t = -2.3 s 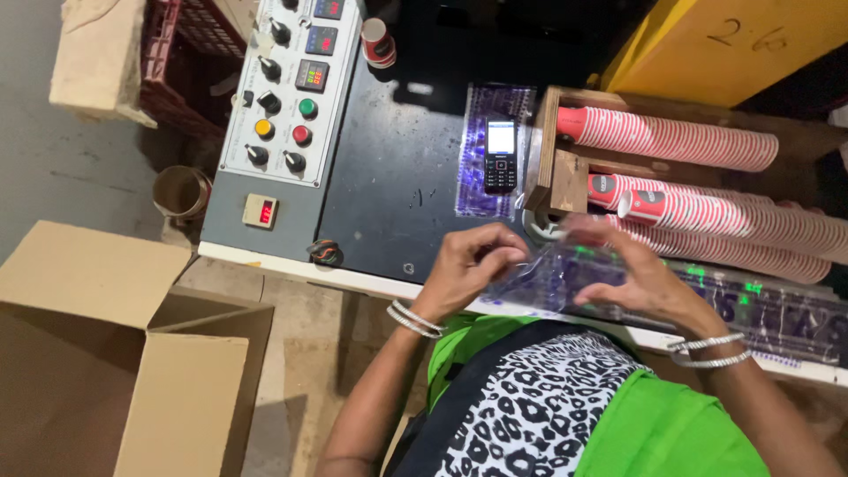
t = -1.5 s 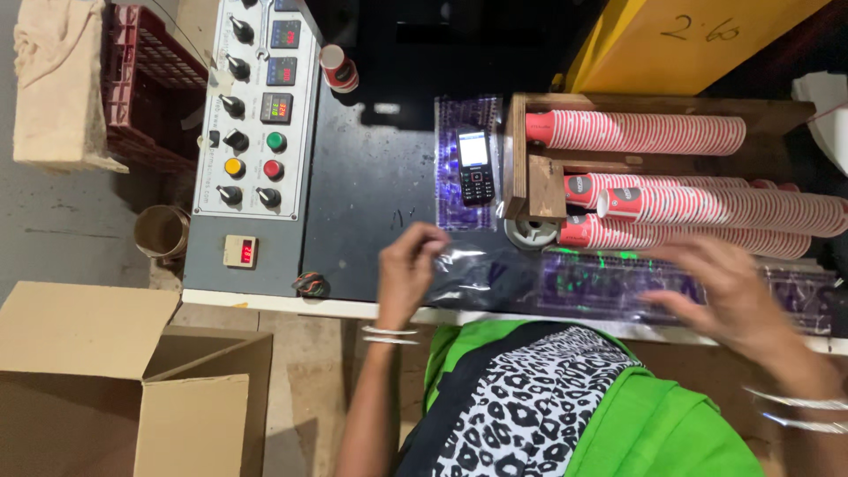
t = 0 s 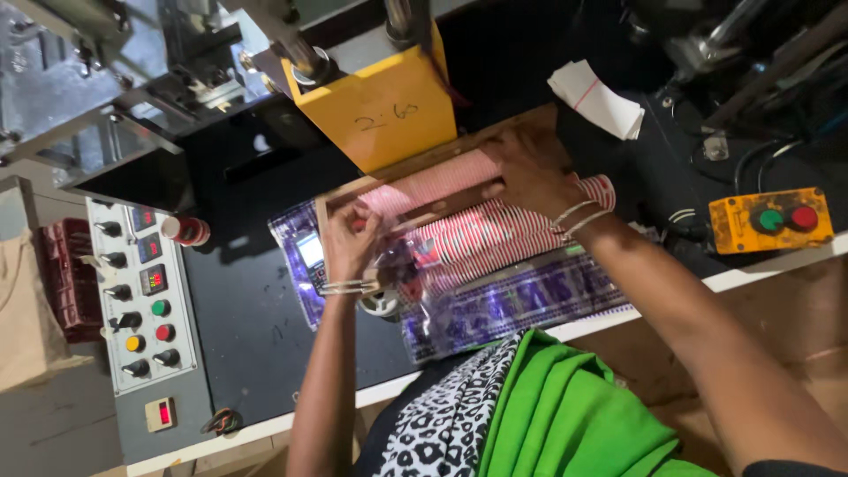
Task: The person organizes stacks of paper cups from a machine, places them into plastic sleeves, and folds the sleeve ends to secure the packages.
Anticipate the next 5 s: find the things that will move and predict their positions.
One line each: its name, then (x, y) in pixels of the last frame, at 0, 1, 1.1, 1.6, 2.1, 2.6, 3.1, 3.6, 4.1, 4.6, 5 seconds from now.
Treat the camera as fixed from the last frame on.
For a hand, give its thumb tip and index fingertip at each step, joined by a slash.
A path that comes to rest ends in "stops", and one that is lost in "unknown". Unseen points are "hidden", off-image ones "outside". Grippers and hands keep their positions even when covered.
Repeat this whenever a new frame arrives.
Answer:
stack of red paper cups: (435, 183) (432, 355) (420, 363) (428, 349) (407, 359) (425, 320) (308, 337) outside (204, 454) outside (367, 271)
clear plastic sleeve with purple print: (404, 272) (344, 290) (345, 299) (338, 285) (331, 264) (414, 294) (335, 300) outside (213, 419) outside (359, 280)
left hand: (369, 215)/(360, 218) (310, 217)/(298, 217) (332, 233)/(332, 222) (321, 207)/(330, 205) (312, 223)/(320, 219) (447, 354)/(445, 351) (418, 354)/(402, 362) outside (22, 462)/(18, 370) outside (13, 358)/(10, 369)
right hand: (488, 194)/(481, 150) (424, 294)/(380, 285) (411, 301)/(365, 300) (424, 298)/(380, 287) (406, 323)/(352, 283) (485, 321)/(488, 323) (466, 339)/(434, 339) outside/(309, 464) (271, 336)/(200, 380) (129, 367)/(117, 395) (86, 281)/(65, 267)

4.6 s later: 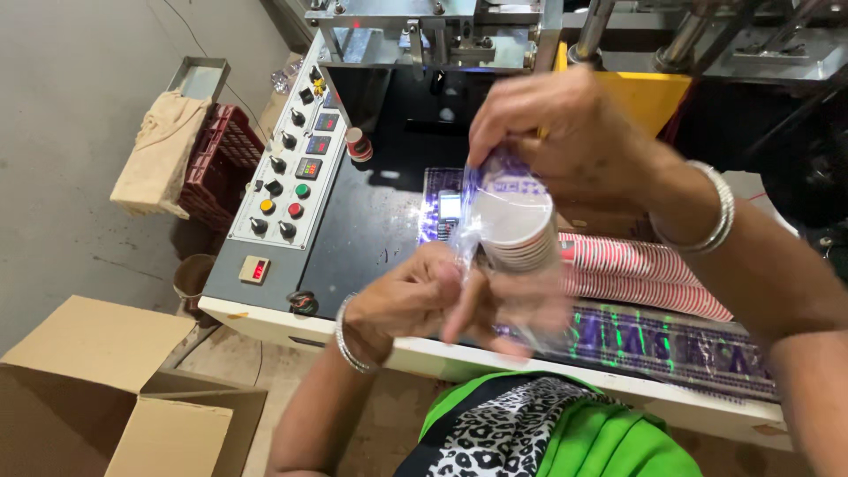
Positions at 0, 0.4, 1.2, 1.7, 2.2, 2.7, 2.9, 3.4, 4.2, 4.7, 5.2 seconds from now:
stack of red paper cups: (523, 252) (636, 187) (513, 341) (509, 296) (543, 346) (420, 281) (106, 303) hidden hidden hidden hidden
clear plastic sleeve with purple print: (517, 245) (637, 184) (513, 328) (508, 292) (543, 343) (420, 281) (114, 303) hidden hidden hidden hidden
stack of red paper cups: (643, 260) (643, 260) (643, 260) (643, 260) (643, 260) (643, 260) (643, 260) (643, 260) (579, 213) (559, 225) (567, 222)
left hand: (453, 273)/(455, 325) (372, 108)/(376, 110) (481, 287)/(485, 281) (494, 283)/(474, 287) (535, 313)/(524, 292) (450, 336)/(427, 281) (77, 364)/(124, 326) (504, 273)/(502, 232) (570, 238)/(588, 212) (609, 242)/(649, 223) (626, 244)/(652, 224)
right hand: (495, 136)/(482, 146) (471, 83)/(476, 65) (557, 254)/(563, 234) (499, 355)/(500, 246) (560, 332)/(565, 316) (526, 196)/(515, 188) (590, 225)/(588, 223) (738, 310)/(786, 302) (637, 267)/(646, 246) (644, 249)/(648, 247) (684, 252)/(681, 252)

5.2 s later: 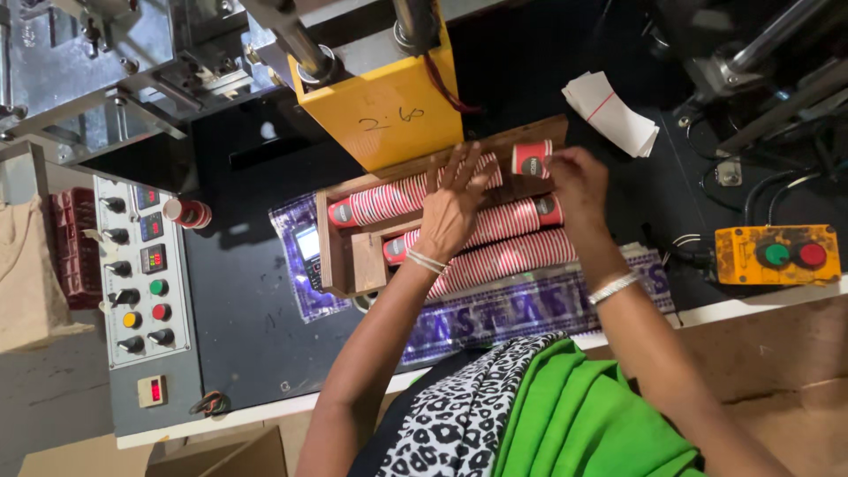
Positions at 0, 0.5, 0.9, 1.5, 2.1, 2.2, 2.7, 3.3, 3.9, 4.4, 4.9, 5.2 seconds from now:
clear plastic sleeve with purple print: hidden hidden hidden hidden hidden hidden hidden hidden hidden (532, 298) (537, 299) (570, 314)
red paper cup: (533, 159) (439, 207) (400, 218) (297, 253) (140, 235) (144, 214) (182, 194) (170, 217) stops
red paper cup: hidden (545, 150) (519, 165) (601, 184) hidden hidden hidden hidden hidden hidden hidden hidden
left hand: (480, 191)/(494, 160) (423, 223)/(417, 229) (381, 236)/(397, 224) (274, 272)/(291, 249) (145, 229)/(113, 227) (151, 214)/(120, 204) (186, 194)/(154, 180) (426, 292)/(426, 273) (460, 334)/(460, 318) (485, 336)/(496, 305) (522, 340)/(537, 301) (558, 311)/(552, 273)
right hand: (550, 161)/(548, 160) (553, 152)/(559, 154) (517, 159)/(523, 153) (593, 194)/(594, 187) (522, 156)/(535, 143) (521, 157)/(535, 144) (538, 158)/(545, 147) (544, 221)/(548, 209) (613, 227)/(637, 209) (610, 289)/(615, 272) (636, 300)/(639, 285) (613, 324)/(614, 317)

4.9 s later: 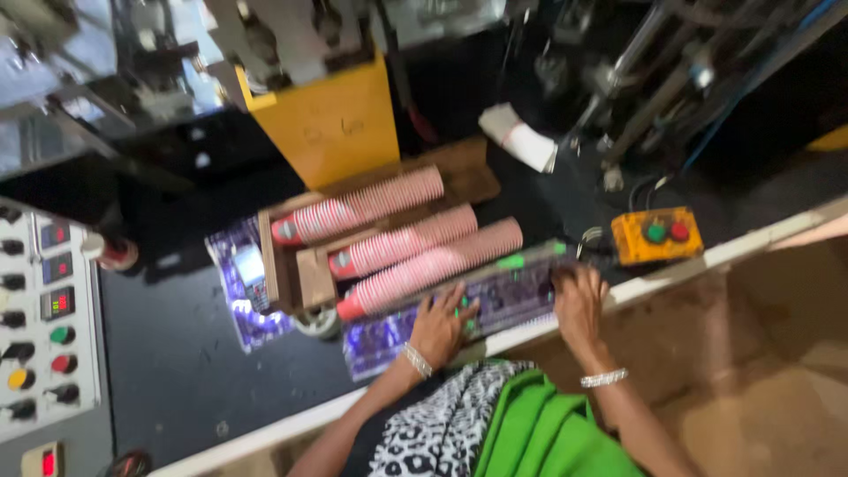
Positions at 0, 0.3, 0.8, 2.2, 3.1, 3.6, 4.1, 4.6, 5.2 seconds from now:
stack of red paper cups: (358, 208) (358, 208) (358, 208) (358, 208) (358, 208) (368, 209) (409, 286) (383, 306) (401, 310)
clear plastic sleeve with purple print: (477, 298) (505, 294) (495, 291) (441, 307) (408, 285) (390, 289) (329, 279) (186, 206) (271, 231)
left hand: (469, 339)/(477, 300) (495, 291)/(486, 261) (490, 295)/(477, 279) (435, 315)/(427, 312) (376, 285)/(375, 291) (324, 229)/(317, 238) (315, 209)/(308, 208) (33, 156)/(28, 164) (361, 289)/(363, 279)
right hand: (556, 286)/(556, 272) (540, 297)/(539, 289) (502, 298)/(524, 303) (455, 310)/(450, 294) (442, 265)/(438, 261) (417, 216)/(425, 175) (385, 231)/(370, 222) (370, 255)/(325, 269) (375, 228)/(360, 240)

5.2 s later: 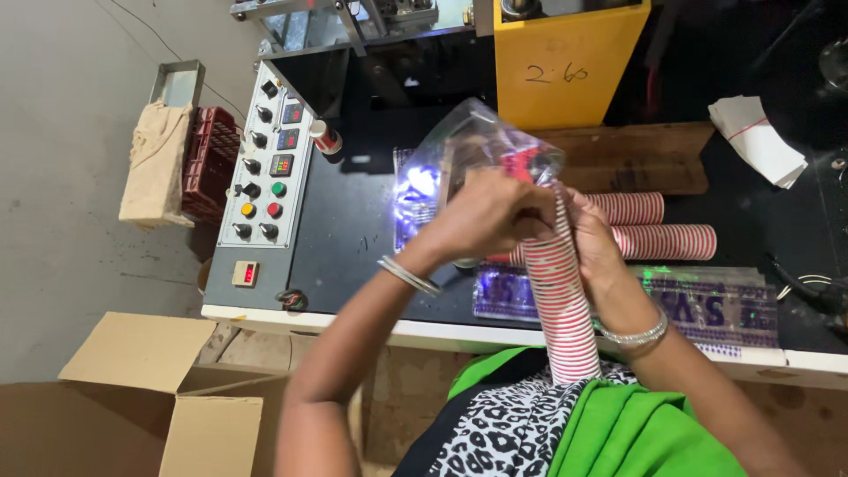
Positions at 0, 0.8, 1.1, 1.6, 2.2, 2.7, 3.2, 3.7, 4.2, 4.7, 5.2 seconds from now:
stack of red paper cups: (556, 272) (548, 257) (596, 238) (484, 342) (436, 301) (412, 251) (421, 218) (352, 303) (527, 355) (593, 326) (573, 334)
clear plastic sleeve with purple print: (480, 148) (536, 248) (566, 235) (478, 275) (488, 244) (465, 221) (450, 199) (404, 273) (498, 311) (544, 294) (529, 300)
left hand: (539, 232)/(545, 223) (542, 305)/(538, 306) (600, 283)/(595, 281) (320, 246)/(378, 169) (369, 222)/(362, 171) (485, 303)/(466, 342) (295, 109)/(342, 144) (390, 181)/(417, 144) (476, 263)/(480, 255) (497, 274)/(484, 270) (511, 262)/(486, 278)
right hand: (564, 182)/(540, 191) (610, 337)/(593, 317) (627, 309)/(604, 284) (599, 288)/(577, 247) (542, 222)/(524, 191) (434, 151)/(448, 140) (405, 70)/(408, 52) (459, 181)/(445, 152) (514, 265)/(523, 204) (619, 293)/(620, 276) (502, 366)/(542, 281)

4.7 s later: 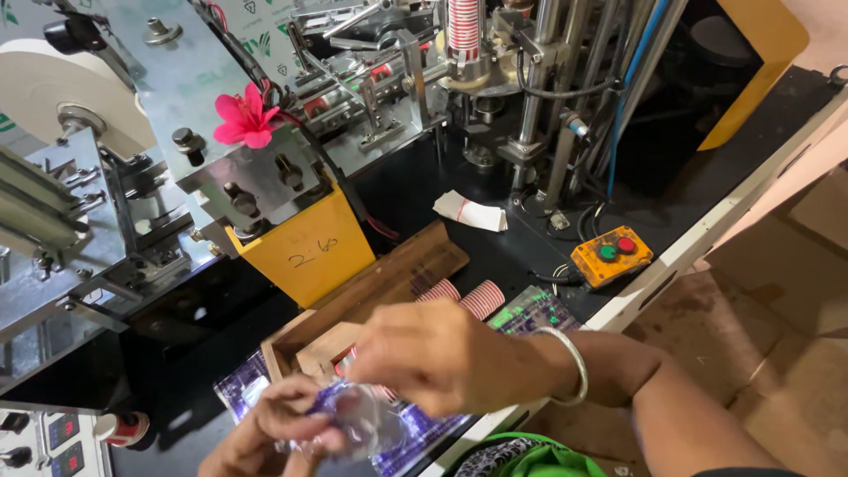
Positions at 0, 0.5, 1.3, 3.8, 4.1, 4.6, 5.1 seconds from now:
clear plastic sleeve with purple print: (351, 419) (344, 432) outside hidden hidden hidden hidden
stack of red paper cups: (464, 24) (464, 24) (464, 24) hidden (423, 204) (366, 308) (366, 308)
left hand: (324, 430)/(313, 436) (317, 414)/(297, 445) outside outside outside (201, 450)/(199, 440) (443, 419)/(444, 389)
right hand: (373, 383)/(357, 375) outside/(340, 411) outside/(348, 459) (341, 124)/(356, 92) (398, 243)/(398, 212) (403, 336)/(396, 318) (448, 285)/(437, 266)

